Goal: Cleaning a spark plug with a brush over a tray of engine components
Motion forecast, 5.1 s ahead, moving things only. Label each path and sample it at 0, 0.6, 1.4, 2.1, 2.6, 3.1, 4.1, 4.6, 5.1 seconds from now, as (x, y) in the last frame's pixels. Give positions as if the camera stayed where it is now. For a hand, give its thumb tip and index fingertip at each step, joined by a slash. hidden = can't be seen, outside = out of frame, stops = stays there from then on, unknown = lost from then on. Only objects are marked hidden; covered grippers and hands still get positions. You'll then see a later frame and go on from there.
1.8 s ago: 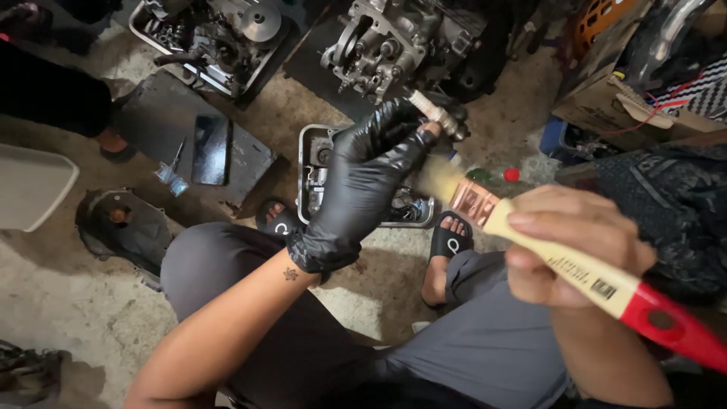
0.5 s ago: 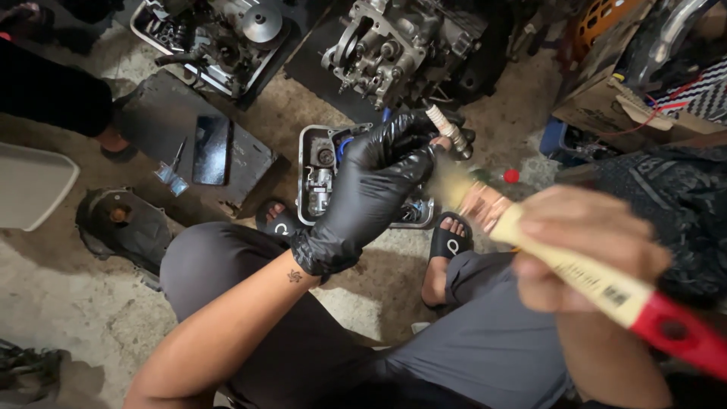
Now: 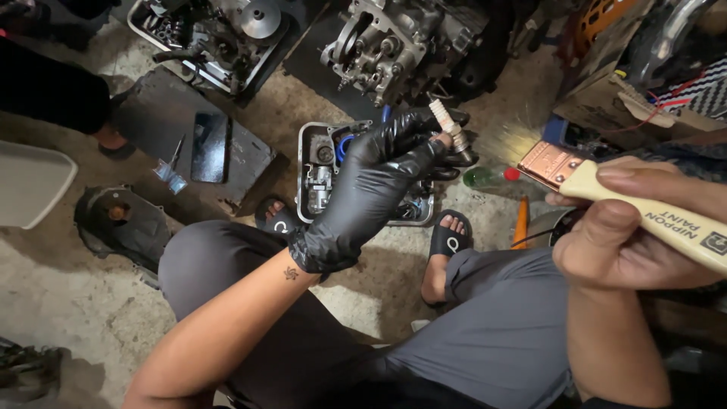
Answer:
paintbrush with red-tipped wooden handle: (619, 197) (593, 211) (572, 240) (595, 188) (551, 237) (558, 240) (557, 222) (616, 189) (589, 182)
spark plug with white ceramic: (451, 128) (443, 125) (449, 131) (434, 122) (431, 122) (436, 127) (431, 132) (417, 117) (428, 118)
left hand: (445, 144)/(451, 120) (441, 141)/(449, 114) (445, 145)/(448, 134) (429, 132)/(444, 107) (429, 139)/(437, 114) (428, 161)/(423, 121) (433, 158)/(426, 121) (419, 129)/(427, 121) (423, 150)/(413, 118)
right hand: (619, 205)/(625, 188) (548, 197)/(580, 175) (542, 241)/(559, 213) (575, 185)/(578, 171) (513, 236)/(506, 219) (527, 229)/(536, 221) (527, 189)/(528, 202) (588, 171)/(593, 159) (554, 166)/(564, 158)

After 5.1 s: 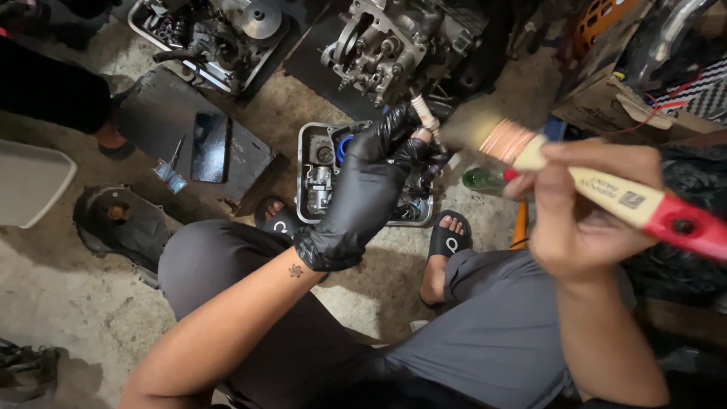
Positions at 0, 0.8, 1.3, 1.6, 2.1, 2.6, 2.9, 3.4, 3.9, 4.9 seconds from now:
paintbrush with red-tipped wooden handle: (587, 181) (601, 211) (593, 219) (629, 218) (564, 217) (641, 213) (619, 206) (561, 214) (575, 216) (531, 234)
spark plug with white ceramic: (428, 118) (448, 132) (454, 145) (455, 146) (450, 149) (457, 162) (455, 160) (443, 151) (440, 137) (436, 133)
left hand: (423, 150)/(413, 119) (450, 163)/(447, 123) (460, 170)/(455, 136) (459, 170)/(450, 144) (454, 168)/(442, 120) (427, 145)/(441, 141) (439, 155)/(441, 142) (438, 144)/(444, 139) (429, 148)/(426, 121) (417, 149)/(424, 137)
right hand: (553, 165)/(563, 157) (563, 197)/(575, 183) (564, 201)/(567, 177) (612, 203)/(612, 188) (536, 198)/(534, 188) (627, 202)/(619, 193) (601, 187)/(596, 178) (532, 191)/(535, 183) (558, 213)/(582, 196) (520, 238)/(524, 215)

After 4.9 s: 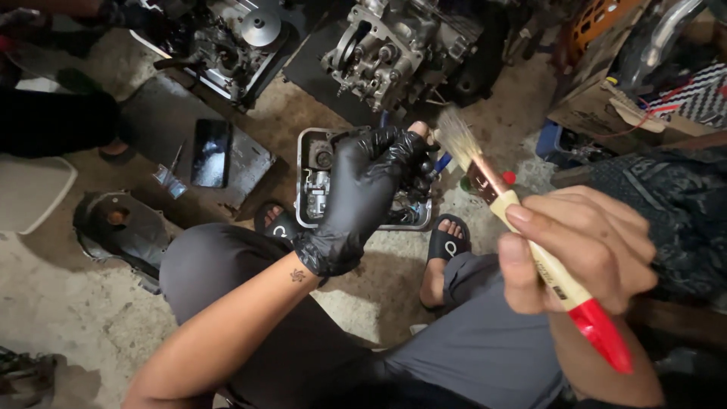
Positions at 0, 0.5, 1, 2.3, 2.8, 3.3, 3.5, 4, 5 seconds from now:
paintbrush with red-tipped wooden handle: (525, 231) (568, 222) (552, 231) (542, 212) (533, 203) (618, 180) (530, 229) (487, 243) (646, 162)
spark plug with white ceramic: (433, 135) (437, 133) (448, 139) (417, 128) (415, 117) (428, 122) (426, 118) (423, 121) hidden
left hand: (414, 151)/(421, 140) (424, 142)/(430, 131) (434, 144)/(434, 133) (399, 123)/(415, 135) (402, 126)/(405, 148) (414, 123)/(421, 150) (415, 123)/(423, 148) (412, 119)/(422, 140) (407, 194)/(401, 166)
right hand: (514, 235)/(518, 213) (560, 223)/(573, 201) (531, 214)/(527, 204) (532, 214)/(529, 198) (519, 189)/(521, 184) (617, 173)/(624, 160) (514, 228)/(512, 225) (468, 242)/(468, 226) (629, 149)/(653, 160)

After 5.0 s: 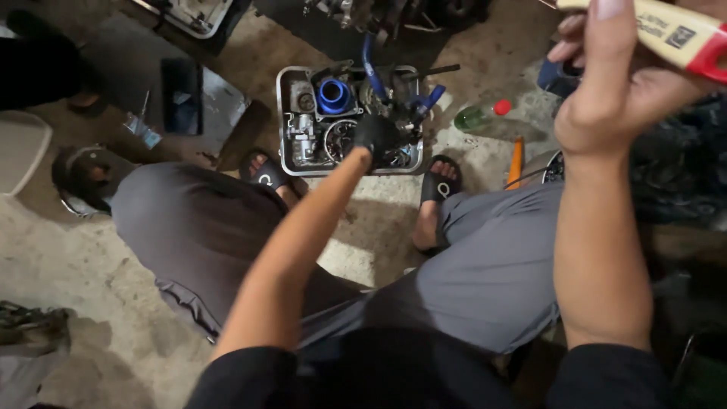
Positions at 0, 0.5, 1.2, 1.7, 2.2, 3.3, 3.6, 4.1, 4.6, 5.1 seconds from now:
paintbrush with red-tipped wooden handle: (636, 14) outside outside outside (653, 18) (616, 11) (618, 9) (619, 4) (581, 4) (628, 12)
left hand: (389, 125)/(382, 94) (416, 154)/(401, 147) (418, 157)/(414, 159) (389, 185)/(377, 193) (309, 172)/(310, 173) (325, 160)/(328, 164) (322, 163)/(325, 167) (309, 158)/(309, 159) (349, 120)/(351, 119) (427, 58)/(377, 23)
right hand: outside/(645, 11) outside/(625, 25) outside outside/(582, 12) (618, 1)/(569, 38) outside outside outside/(610, 1) outside (633, 4)/outside

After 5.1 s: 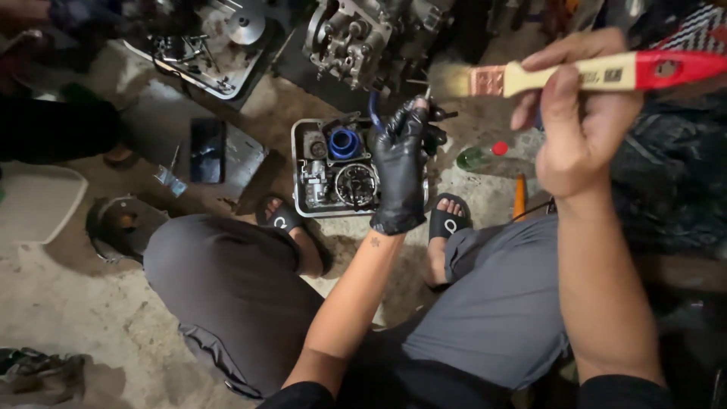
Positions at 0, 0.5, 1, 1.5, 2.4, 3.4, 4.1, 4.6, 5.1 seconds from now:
paintbrush with red-tipped wooden handle: (568, 76) (590, 70) (601, 72) (592, 93) (599, 86) (590, 106) (586, 140) (584, 124) (563, 149)
small metal pin: (426, 95) (438, 98) (434, 97) (443, 99) (439, 96) (439, 113) (448, 104) (442, 105) (436, 104)
left hand: (422, 110)/(379, 84) (432, 113)/(442, 117) (432, 116)/(431, 103) (440, 120)/(437, 113) (436, 117)/(435, 108) (424, 127)/(422, 119) (431, 127)/(427, 107) (416, 123)/(418, 107) (412, 124)/(417, 103)
right hand: (567, 72)/(543, 63) (582, 56)/(565, 64) (612, 56)/(587, 62) (574, 75)/(563, 80) (580, 67)/(571, 76) (584, 93)/(569, 98) (566, 130)/(554, 126) (575, 109)/(562, 104) (534, 128)/(531, 133)

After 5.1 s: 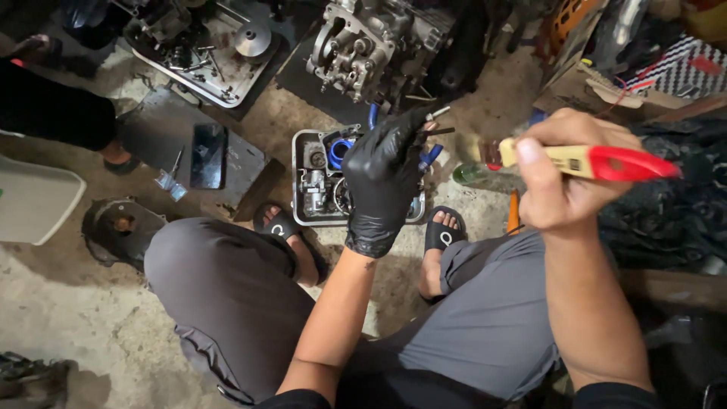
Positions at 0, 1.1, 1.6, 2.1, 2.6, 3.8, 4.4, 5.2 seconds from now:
paintbrush with red-tipped wooden handle: (557, 158) (503, 164) (524, 153) (554, 156) (514, 150) (564, 127) (532, 155) (556, 156)
small metal pin: (437, 114) (423, 110) (423, 109) (429, 111) (420, 117) (429, 119) (423, 120) (428, 124)
left hand: (414, 132)/(420, 112) (415, 123)/(418, 109) (416, 122)/(417, 106) (417, 134)/(420, 119) (416, 131)/(420, 120) (431, 142)/(414, 120) (418, 137)/(418, 125) (427, 126)/(431, 112)
right hand: (530, 138)/(526, 143) (487, 151)/(482, 147) (509, 147)/(503, 136) (532, 135)/(531, 131) (497, 131)/(491, 133) (559, 106)/(543, 115) (513, 136)/(504, 135) (531, 139)/(522, 145)

